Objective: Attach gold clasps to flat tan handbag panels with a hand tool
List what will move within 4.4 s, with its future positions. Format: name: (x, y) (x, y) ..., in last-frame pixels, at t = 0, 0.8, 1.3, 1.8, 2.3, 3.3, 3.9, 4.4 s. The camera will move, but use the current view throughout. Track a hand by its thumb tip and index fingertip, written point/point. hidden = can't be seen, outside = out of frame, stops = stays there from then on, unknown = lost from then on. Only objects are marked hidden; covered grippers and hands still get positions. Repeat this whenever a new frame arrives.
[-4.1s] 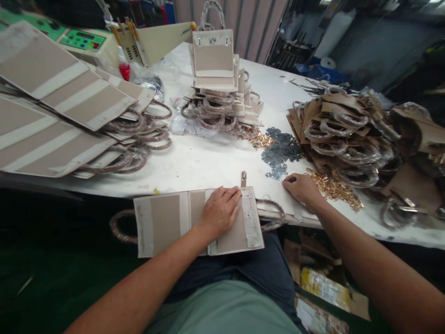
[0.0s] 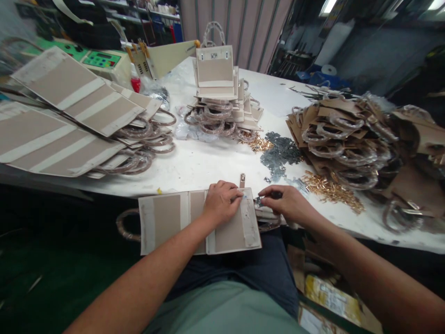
hand tool with wrapped handle: (274, 196) (256, 212) (256, 210) (279, 209) (265, 187) (261, 177) (252, 182) (248, 181)
square dark metal backing plate: (257, 200) (246, 215) stops
right hand: (262, 200)/(259, 198) (250, 215)/(247, 214) (249, 212)/(247, 214) (260, 191)/(261, 197) (283, 162)/(279, 180) (256, 161)/(263, 181) (243, 169)/(252, 186) (240, 169)/(251, 186)

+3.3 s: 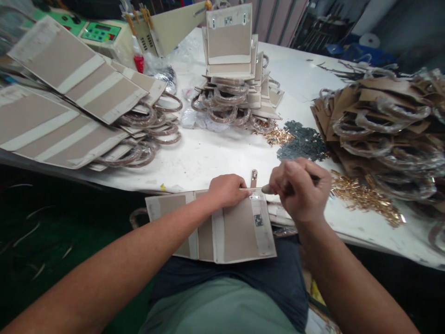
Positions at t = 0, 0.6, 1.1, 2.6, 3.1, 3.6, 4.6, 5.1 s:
tan handbag panel with handles: (210, 226) (210, 227) (210, 229) (213, 225) (215, 221) (214, 222) (208, 214) (206, 215)
hand tool with wrapped handle: (285, 186) (272, 189) (266, 187) (274, 193) (295, 215) (297, 219) (284, 209) (266, 212)
left hand: (251, 191)/(245, 192) (250, 191)/(245, 194) (247, 191)/(246, 192) (253, 261)/(266, 227) (253, 255)/(265, 224) (255, 255)/(265, 224) (245, 249)/(262, 222) (245, 249)/(260, 225)
right hand: (281, 165)/(287, 190) (260, 172)/(270, 194) (257, 172)/(269, 194) (268, 170)/(273, 189) (304, 192)/(306, 210) (285, 205)/(289, 222) (310, 187)/(306, 203) (249, 197)/(258, 215)

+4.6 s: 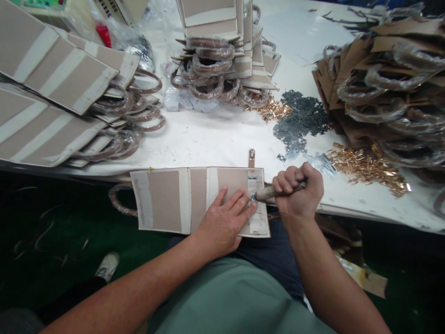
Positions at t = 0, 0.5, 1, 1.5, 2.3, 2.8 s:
tan handbag panel with handles: (200, 201) (198, 202) (198, 204) (198, 199) (178, 230) hidden
hand tool with wrapped handle: (277, 190) (255, 196) (247, 200) (257, 201) (391, 290) hidden
left hand: (240, 232)/(256, 205) (240, 232)/(254, 208) (242, 233)/(254, 208) (239, 233)/(254, 208) (234, 239)/(255, 216) unknown
right hand: (305, 164)/(302, 182) (237, 181)/(248, 199) (224, 190)/(241, 208) (269, 183)/(276, 207) (425, 262)/(399, 290) unknown

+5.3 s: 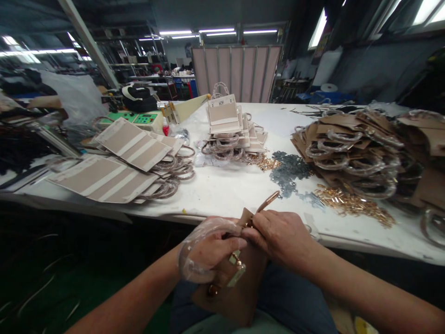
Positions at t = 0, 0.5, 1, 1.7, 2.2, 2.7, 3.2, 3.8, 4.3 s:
tan handbag panel with handles: (233, 276) (236, 280) (233, 273) (230, 253) (236, 242) (245, 235) stops
left hand: (250, 244)/(254, 251) (252, 247)/(250, 258) (250, 239)/(249, 249) (242, 223)/(245, 224) (228, 191)/(238, 202) (229, 227)/(218, 199) (217, 212)/(216, 204) (221, 212)/(221, 205) (231, 225)/(223, 221)
right hand: (243, 229)/(256, 231) (255, 230)/(261, 240) (251, 223)/(259, 239) (262, 213)/(262, 219) (255, 216)/(255, 204) (266, 216)/(270, 207) (263, 214)/(268, 209) (265, 213)/(270, 209) (271, 181)/(273, 181)

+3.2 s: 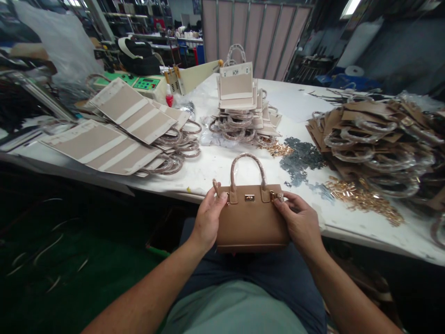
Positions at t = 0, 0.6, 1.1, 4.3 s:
tan handbag panel with handles: (252, 219) (255, 217) (250, 219) (341, 306)
left hand: (226, 193)/(224, 184) (230, 193)/(228, 186) (236, 207)/(228, 203) (266, 293)/(273, 222)
right hand: (275, 199)/(278, 194) (278, 199)/(280, 195) (291, 165)/(291, 166) (334, 228)/(319, 208)

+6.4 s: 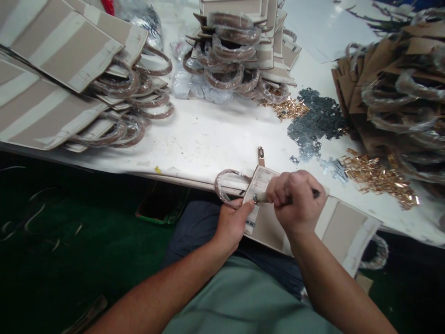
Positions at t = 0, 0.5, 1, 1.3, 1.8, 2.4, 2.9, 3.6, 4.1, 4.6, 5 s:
tan handbag panel with handles: (309, 221) (304, 230) (305, 227) (312, 229) (317, 234) (318, 233) (310, 226) (305, 222) (305, 223) (299, 225) (299, 225)
hand tool with wrapped handle: (278, 197) (245, 176) (279, 204) (289, 207) (289, 186) (277, 188) (310, 211) (308, 206) (304, 157) (307, 155) (325, 162)
narrow silver backing plate: (249, 223) (249, 223) (249, 223) (249, 223) (249, 226) (250, 233) (244, 220) stops
left hand: (257, 200)/(258, 208) (256, 203)/(255, 211) (255, 205)/(256, 211) (257, 205)/(257, 210) (262, 208)/(259, 207) (257, 206)/(267, 184) (253, 196)/(264, 174) (253, 192)/(263, 173) (253, 194)/(262, 174) (254, 187)/(260, 175) (253, 186)/(261, 173)
right hand: (287, 174)/(289, 197) (221, 169)/(242, 187) (288, 186)/(300, 210) (283, 193)/(285, 211) (276, 186)/(276, 185) (272, 184)/(270, 182) (269, 189)/(267, 179) (266, 189)/(264, 176) (296, 159)/(293, 156) (295, 159)/(292, 158) (317, 166)/(311, 166)

